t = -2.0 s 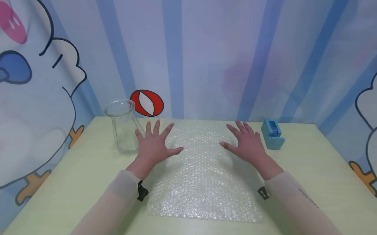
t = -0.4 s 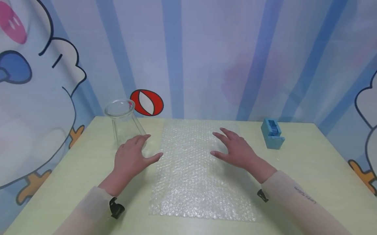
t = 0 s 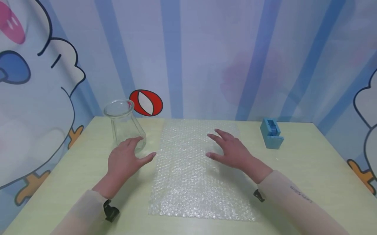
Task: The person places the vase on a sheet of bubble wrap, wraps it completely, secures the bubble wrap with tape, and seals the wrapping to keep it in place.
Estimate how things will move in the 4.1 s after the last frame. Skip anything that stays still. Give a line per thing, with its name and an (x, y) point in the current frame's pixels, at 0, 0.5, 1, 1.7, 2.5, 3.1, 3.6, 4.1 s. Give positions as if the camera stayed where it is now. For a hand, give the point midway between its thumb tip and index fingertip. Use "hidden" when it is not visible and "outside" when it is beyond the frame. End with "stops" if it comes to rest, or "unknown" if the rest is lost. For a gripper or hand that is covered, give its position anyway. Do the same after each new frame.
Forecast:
left hand: (150, 144) (140, 147) (128, 149) (125, 141) (125, 134) (129, 132) stops

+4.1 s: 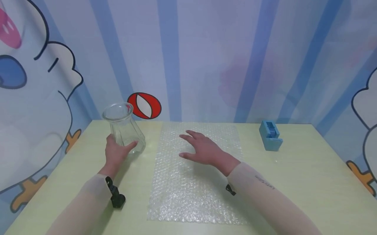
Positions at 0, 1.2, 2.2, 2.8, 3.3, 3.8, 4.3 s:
clear glass vase: (124, 130) (131, 130) (150, 133) (161, 136) (172, 137) (179, 138) (184, 138)
left hand: (128, 136) (132, 134) (141, 138) (150, 137) (163, 137) (172, 138) (178, 138)
right hand: (181, 143) (187, 136) (186, 133) (182, 135) (183, 138) (189, 138) (192, 138)

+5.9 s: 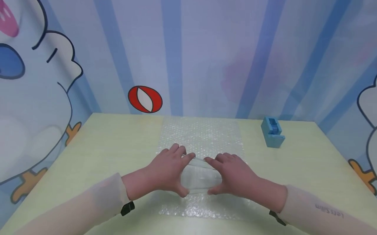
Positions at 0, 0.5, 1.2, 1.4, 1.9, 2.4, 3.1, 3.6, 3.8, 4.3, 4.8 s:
left hand: (191, 170) (192, 175) (194, 173) (195, 173) (167, 181) (165, 197) (172, 197) (185, 196) (186, 187) (188, 171) (189, 165)
right hand: (205, 171) (206, 177) (206, 176) (206, 176) (206, 175) (206, 175) (205, 172) (205, 173) (206, 172) (205, 170) (206, 196)

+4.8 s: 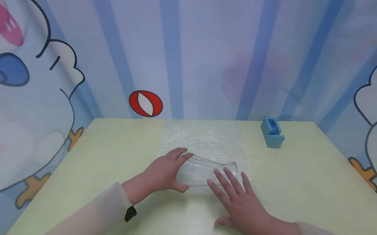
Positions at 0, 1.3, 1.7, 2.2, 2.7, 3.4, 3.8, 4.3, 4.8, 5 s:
left hand: (190, 167) (194, 171) (193, 167) (192, 161) (190, 159) (193, 159) (195, 157) (199, 172) (196, 168) (196, 169)
right hand: (208, 197) (206, 170) (204, 167) (202, 179) (201, 165) (205, 162) (206, 160) stops

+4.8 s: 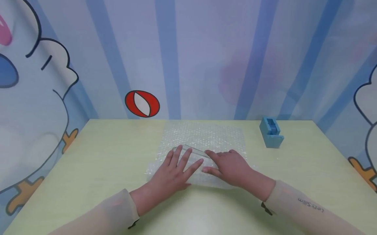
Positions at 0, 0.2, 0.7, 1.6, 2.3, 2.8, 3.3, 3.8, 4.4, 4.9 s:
clear glass vase: (199, 166) (199, 167) (199, 170) (198, 169) (199, 172) (199, 173) (201, 171) (199, 177) stops
bubble wrap sheet: (201, 160) (201, 161) (201, 164) (200, 163) (201, 166) (201, 166) (201, 165) (199, 171) stops
left hand: (194, 169) (194, 171) (194, 164) (194, 154) (194, 154) (194, 153) (193, 169) (190, 173) stops
right hand: (204, 158) (203, 159) (202, 161) (205, 155) (208, 174) (207, 169) (207, 167) (205, 173) (208, 164) (209, 174)

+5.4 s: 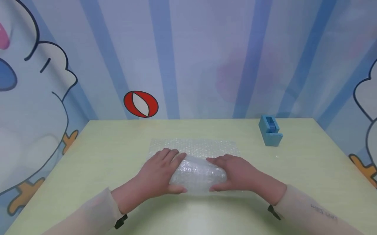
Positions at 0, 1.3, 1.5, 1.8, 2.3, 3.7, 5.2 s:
clear glass vase: (197, 173) (196, 176) (197, 175) (196, 174) (198, 173) (199, 170) (193, 167)
bubble wrap sheet: (198, 170) (197, 179) (198, 178) (198, 178) (198, 178) (199, 173) (192, 167)
left hand: (185, 169) (182, 170) (182, 167) (182, 167) (183, 165) (185, 163) (186, 148)
right hand: (207, 170) (208, 171) (208, 169) (208, 169) (209, 170) (212, 166) (206, 163)

